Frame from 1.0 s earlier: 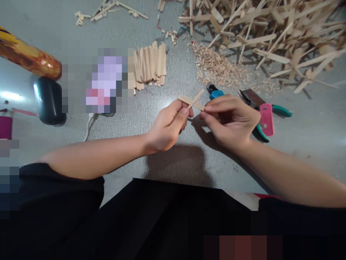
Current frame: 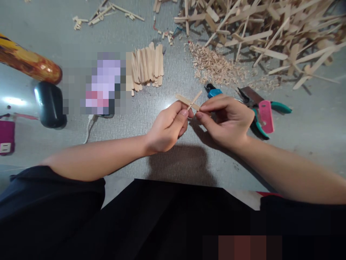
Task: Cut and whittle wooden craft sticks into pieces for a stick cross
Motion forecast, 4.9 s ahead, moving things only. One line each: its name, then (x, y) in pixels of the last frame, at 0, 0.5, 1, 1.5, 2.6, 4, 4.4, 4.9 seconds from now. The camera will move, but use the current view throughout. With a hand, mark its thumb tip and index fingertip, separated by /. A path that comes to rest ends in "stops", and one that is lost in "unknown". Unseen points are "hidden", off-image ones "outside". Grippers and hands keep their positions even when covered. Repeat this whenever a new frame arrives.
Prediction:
wooden craft stick: (193, 102) (193, 101) (179, 93) (180, 92) (194, 109) (190, 109) (187, 102) (193, 105)
blue and black utility knife: (216, 93) (216, 93) (216, 93) (218, 102) (204, 122) (229, 115) (215, 131) (209, 138)
left hand: (193, 107)/(190, 118) (193, 107)/(190, 118) (183, 95)/(179, 110) (183, 97)/(178, 112) (190, 120)/(181, 129) (183, 116)/(179, 129) (194, 107)/(174, 124) (199, 108)/(179, 126)
right hand: (197, 113)/(201, 115) (197, 113)/(201, 115) (196, 113)/(200, 117) (207, 106)/(213, 104) (202, 132)/(193, 112) (184, 131)/(176, 105) (173, 135)/(168, 106) (202, 156)/(190, 129)

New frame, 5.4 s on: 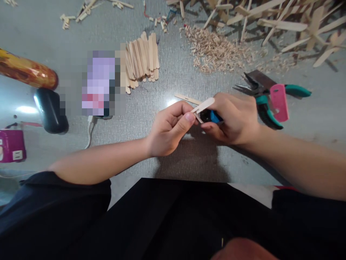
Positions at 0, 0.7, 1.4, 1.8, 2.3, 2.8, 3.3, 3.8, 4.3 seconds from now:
wooden craft stick: (201, 108) (198, 107) (198, 115) (200, 118) (200, 116) (200, 117) (200, 120) (202, 123) (196, 105)
blue and black utility knife: (213, 116) (211, 118) (211, 123) (211, 126) (212, 123) (212, 124) (212, 127) (213, 128) (214, 118)
left hand: (204, 115)/(190, 125) (201, 117)/(188, 126) (202, 131)/(183, 146) (200, 134)/(186, 148) (197, 129)/(181, 143) (197, 131)/(184, 144) (199, 137)/(183, 146) (201, 141)/(188, 149) (199, 120)/(178, 133)
right hand: (199, 128)/(201, 114) (195, 134)/(198, 112) (201, 135)/(201, 122) (202, 138)/(204, 127) (203, 136)/(205, 124) (199, 136)/(207, 126) (203, 138)/(205, 129) (199, 138)/(203, 130) (201, 130)/(204, 119)

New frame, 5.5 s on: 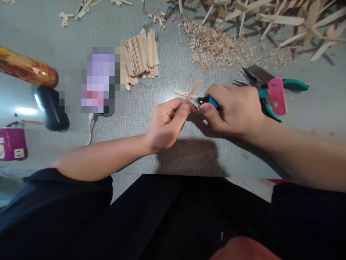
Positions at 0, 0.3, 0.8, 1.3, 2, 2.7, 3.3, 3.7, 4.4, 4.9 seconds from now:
wooden craft stick: (191, 94) (192, 95) (194, 96) (195, 97) (191, 90) (195, 93) (199, 97) stops
blue and black utility knife: (211, 103) (211, 103) (212, 104) (212, 105) (220, 132) (223, 135) (230, 138) (220, 136) (217, 140) (219, 140)
left hand: (194, 102)/(196, 116) (198, 105)/(195, 118) (195, 103)/(194, 119) (199, 101)/(192, 123) (195, 96)/(191, 115) (196, 104)/(193, 119) (206, 109)/(194, 124) (206, 104)/(189, 124) (197, 106)/(189, 124) (203, 105)/(189, 125)
right hand: (197, 105)/(204, 105) (196, 106)/(203, 106) (198, 107)/(204, 107) (200, 113)/(205, 112) (190, 113)/(206, 123) (190, 112)/(207, 122) (191, 117)/(200, 124) (193, 115)/(200, 123) (192, 118)/(203, 127) (192, 118)/(199, 126)

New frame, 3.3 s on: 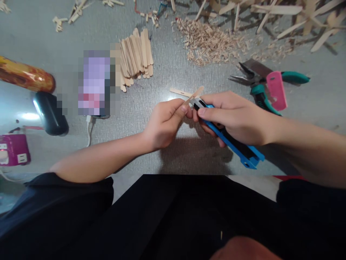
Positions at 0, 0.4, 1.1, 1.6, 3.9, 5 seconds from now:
wooden craft stick: (194, 95) (192, 93) (193, 95) (193, 94) (194, 74) (195, 91)
blue and black utility knife: (227, 136) (217, 135) (214, 139) (216, 138) (218, 103) (203, 112)
left hand: (201, 107)/(190, 122) (200, 103)/(185, 123) (193, 105)/(186, 123) (197, 103)/(185, 124) (196, 98)/(186, 100) (203, 110)/(186, 116)
right hand: (187, 116)/(197, 122) (189, 114)/(196, 122) (189, 116)/(200, 126) (189, 117)/(195, 125) (192, 109)/(202, 103) (192, 125)/(194, 109)

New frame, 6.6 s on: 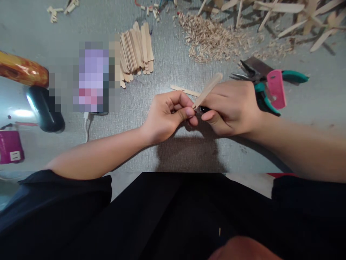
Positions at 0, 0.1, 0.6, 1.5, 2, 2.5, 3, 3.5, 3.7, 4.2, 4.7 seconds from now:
wooden craft stick: (206, 92) (207, 92) (207, 92) (207, 91) (210, 93) (209, 85) (194, 74) (199, 78) (200, 79) (200, 80) (201, 84)
blue and black utility knife: (205, 110) (206, 109) (206, 109) (204, 110) (203, 110) (206, 106) (217, 122) (217, 130) (217, 131) (217, 130) (217, 134)
left hand: (208, 107)/(188, 115) (208, 107)/(189, 114) (208, 106)/(188, 113) (208, 106)/(187, 114) (209, 108)/(189, 115) (208, 104)/(190, 111) (201, 96)/(187, 100) (204, 97)/(187, 106) (205, 98)/(188, 106) (201, 99)/(187, 106) (200, 101)/(188, 109)
right hand: (202, 120)/(200, 116) (202, 119)/(201, 117) (199, 120)/(203, 115) (196, 119)/(203, 115) (199, 120)/(196, 116) (201, 112)/(201, 113) (193, 100)/(202, 112) (185, 103)/(198, 116) (184, 102)/(198, 117) (186, 103)/(198, 116) (185, 106)/(197, 117)

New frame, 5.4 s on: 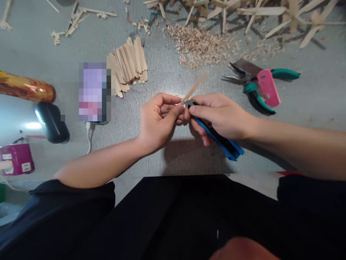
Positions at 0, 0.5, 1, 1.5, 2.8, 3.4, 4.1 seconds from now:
wooden craft stick: (194, 88) (175, 71) (168, 80) (168, 74) (174, 93) (171, 91) (170, 89)
wooden craft stick: (179, 98) (179, 98) (181, 101) (183, 94) (181, 91) (174, 88) (173, 89)
blue and black utility knife: (215, 133) (213, 97) (205, 103) (224, 99) (221, 102) (220, 109) (216, 109)
left hand: (191, 101)/(179, 104) (176, 92)/(171, 95) (166, 84)/(166, 100) (162, 86)/(165, 89) (182, 83)/(175, 94) (171, 84)/(167, 91) (169, 84)/(169, 94)
right hand: (179, 110)/(190, 120) (192, 100)/(197, 107) (197, 102)/(199, 103) (189, 103)/(201, 102) (191, 97)/(201, 93) (187, 94)/(196, 86) (183, 97)/(197, 88)

